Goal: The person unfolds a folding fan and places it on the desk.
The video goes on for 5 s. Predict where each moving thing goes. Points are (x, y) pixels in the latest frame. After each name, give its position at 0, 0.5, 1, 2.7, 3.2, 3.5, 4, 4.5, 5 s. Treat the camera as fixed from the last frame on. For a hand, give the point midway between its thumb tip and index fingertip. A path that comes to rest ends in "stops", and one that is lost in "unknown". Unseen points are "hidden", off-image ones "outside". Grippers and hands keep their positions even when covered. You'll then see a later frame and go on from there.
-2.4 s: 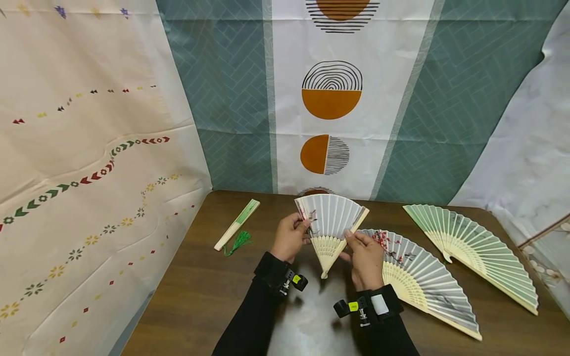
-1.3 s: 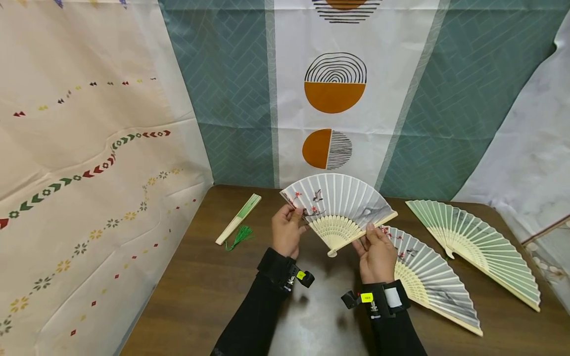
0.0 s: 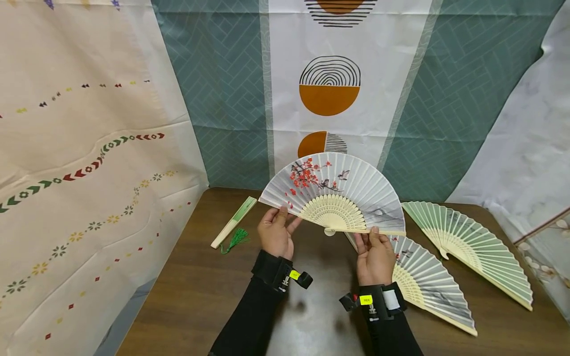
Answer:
white folding fan with red blossoms: (332, 192) (333, 198) (324, 249) (333, 300) (335, 303) (327, 299) stops
green folding fan with green tassel: (233, 222) (233, 222) (233, 222) (233, 222) (233, 222) (233, 222) (233, 222) (241, 214) (246, 229)
left hand: (283, 206) (282, 209) (271, 234) (279, 273) (278, 277) (269, 274) (258, 209) (239, 218) (238, 233)
right hand: (370, 226) (372, 230) (359, 291) unknown

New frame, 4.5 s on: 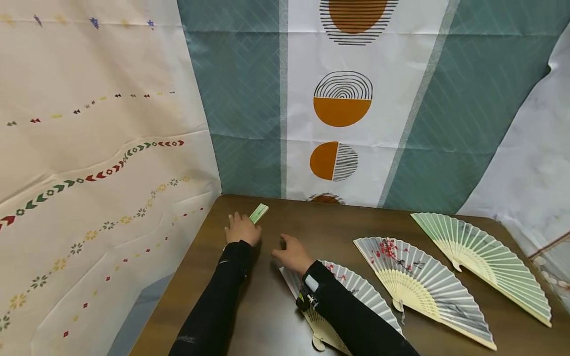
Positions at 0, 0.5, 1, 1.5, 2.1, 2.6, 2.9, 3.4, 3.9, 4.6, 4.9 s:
green folding fan with green tassel: (252, 221) (256, 235) (262, 242) (281, 228) (308, 237) (311, 239) (314, 234) (318, 229) (322, 224) (324, 217) (325, 213)
left hand: (250, 224) (249, 239) (255, 251) (277, 230) (304, 238) (306, 242) (305, 241) (303, 237) (302, 233) (298, 230) (298, 226)
right hand: (275, 243) (268, 252) (269, 250) (286, 224) (304, 236) (311, 239) (318, 238) (328, 237) (336, 234) (344, 233) (348, 232)

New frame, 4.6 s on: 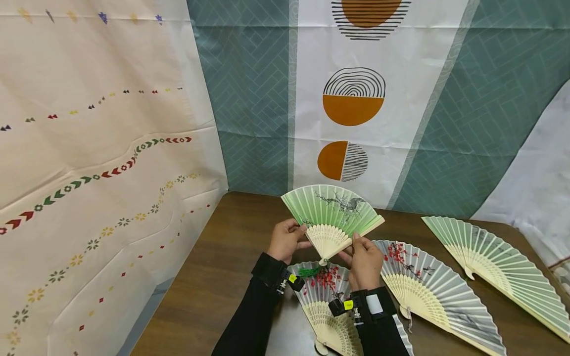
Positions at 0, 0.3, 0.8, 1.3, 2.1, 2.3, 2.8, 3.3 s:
green folding fan with green tassel: (330, 220) (331, 215) (333, 210) (331, 202) (308, 198) (295, 199) (267, 218) (263, 220)
left hand: (303, 231) (304, 227) (303, 222) (298, 216) (274, 218) (261, 218) (232, 238) (228, 242)
right hand: (350, 235) (355, 234) (362, 233) (366, 236) (346, 226) (331, 222) (301, 224) (296, 221)

